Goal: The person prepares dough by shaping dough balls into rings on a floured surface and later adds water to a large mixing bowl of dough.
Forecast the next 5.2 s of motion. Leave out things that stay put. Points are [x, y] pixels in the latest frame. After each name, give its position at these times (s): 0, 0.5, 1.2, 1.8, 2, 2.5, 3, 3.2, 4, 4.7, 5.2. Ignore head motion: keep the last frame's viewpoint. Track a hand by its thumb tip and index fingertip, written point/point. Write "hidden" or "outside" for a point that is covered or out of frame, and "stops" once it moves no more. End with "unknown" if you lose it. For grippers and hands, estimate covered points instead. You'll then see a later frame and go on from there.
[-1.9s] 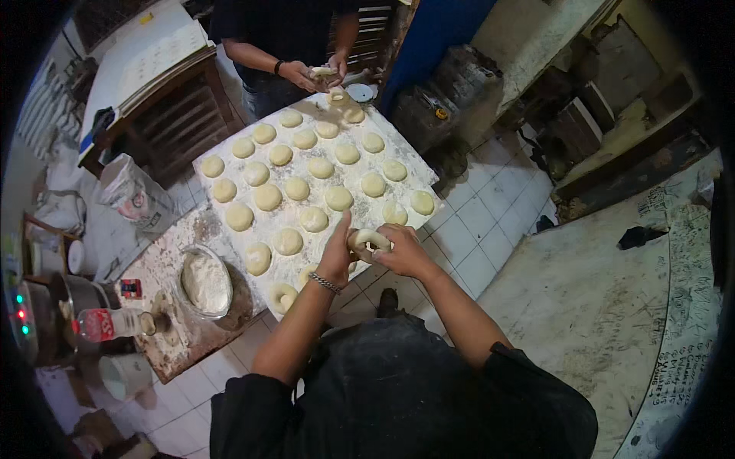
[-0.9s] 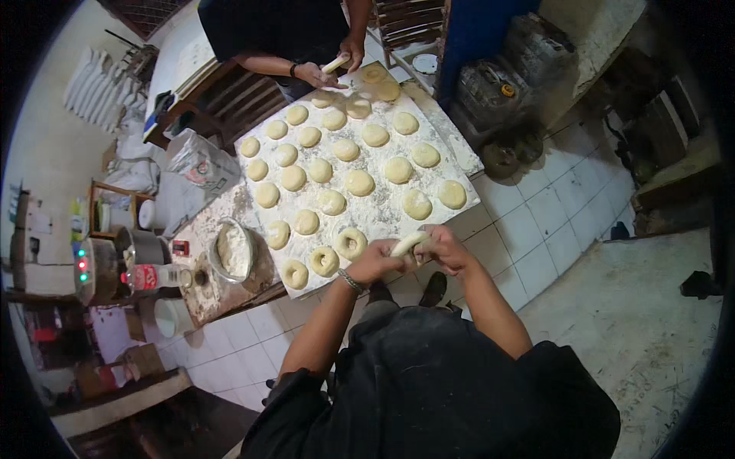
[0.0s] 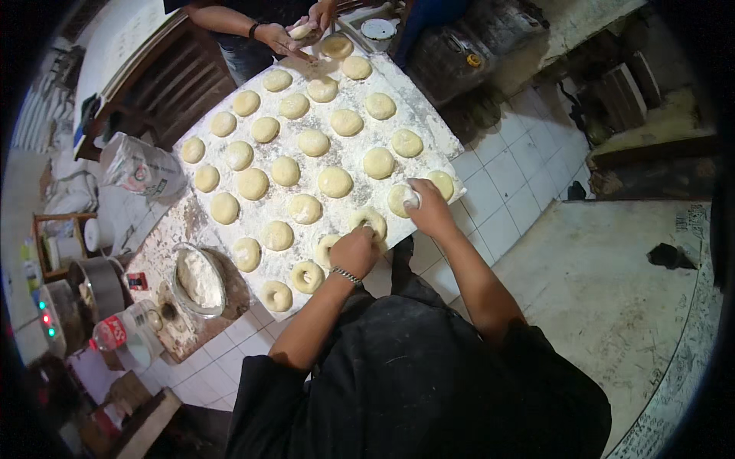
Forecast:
pale round dough piece: [402, 201] [414, 199] [373, 246] [379, 292] [414, 283] [473, 262] [420, 216] [410, 207] [400, 206] stops
pale round dough piece: [441, 185] [441, 185] [441, 185] [441, 185] [441, 185] [441, 185] [441, 185] [441, 185] [435, 187] [438, 220] [374, 258]
left hand: [370, 243]/[366, 236] [408, 208]/[400, 201] [359, 240]/[362, 250] [355, 253]/[378, 280] [398, 249]/[416, 278] [445, 244]/[458, 264] [410, 215]/[406, 214] [391, 225]/[375, 212] [408, 229]/[398, 214] [435, 226]/[426, 218] [357, 251]/[370, 251]
right hand: [407, 203]/[410, 185] [414, 202]/[407, 192] [376, 249]/[370, 238] [392, 249]/[376, 274] [427, 239]/[410, 261] [474, 258]/[457, 261] [427, 217]/[422, 213] [422, 220]/[424, 218] [438, 188]/[438, 172] [435, 221]/[427, 201] [377, 257]/[379, 243]

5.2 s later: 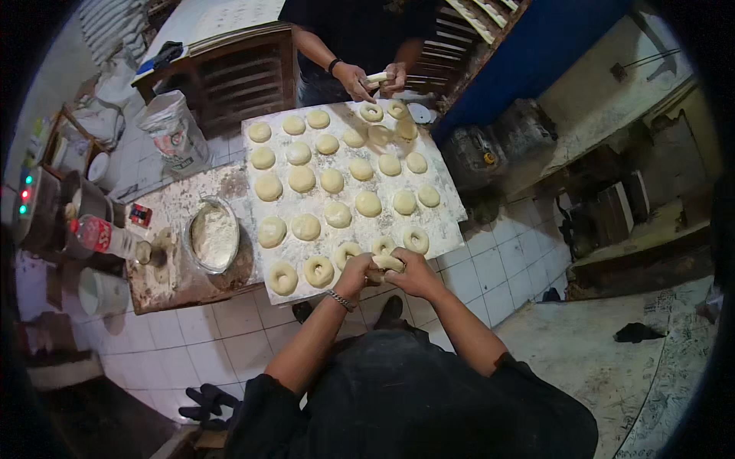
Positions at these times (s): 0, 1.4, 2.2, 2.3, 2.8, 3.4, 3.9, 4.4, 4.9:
pale round dough piece: [387, 264] [467, 254] [435, 235] [436, 239] [444, 233] stops
pale round dough piece: [428, 196] [428, 196] [428, 196] [428, 196] [433, 215] [401, 244] [374, 248] [406, 247] [451, 229]
left hand: [374, 256]/[381, 263] [462, 230]/[461, 253] [436, 251]/[429, 241] [437, 253]/[430, 241] [439, 216]/[425, 211] [398, 251]/[390, 243] [355, 237]/[360, 265] [382, 215]/[396, 238] [445, 233]/[443, 233]
right hand: [388, 266]/[392, 255] [473, 249]/[464, 256] [445, 235]/[450, 234] [444, 223]/[448, 218] [432, 222]/[426, 219] [400, 255]/[394, 249] [369, 256]/[368, 254] [417, 221]/[404, 246] [456, 234]/[448, 230]

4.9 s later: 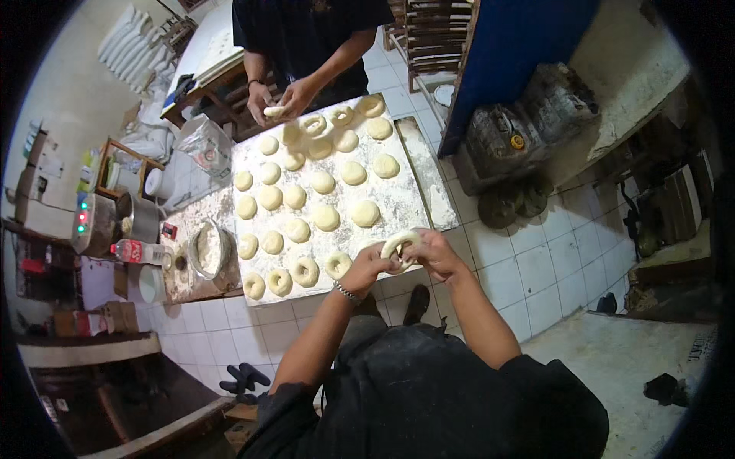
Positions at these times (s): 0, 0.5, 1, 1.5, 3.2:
pale round dough piece: [401, 249] [401, 203] stops
pale round dough piece: [364, 213] [364, 213] [369, 218] [361, 257] [375, 235]
left hand: [387, 255]/[390, 253] [386, 237]/[384, 232] [366, 222]/[363, 208] [357, 264]/[357, 253] [360, 233]/[362, 235]
right hand: [405, 255]/[399, 249] [409, 212]/[421, 201] [404, 206]/[420, 192] [365, 261]/[359, 245] [380, 239]/[378, 237]

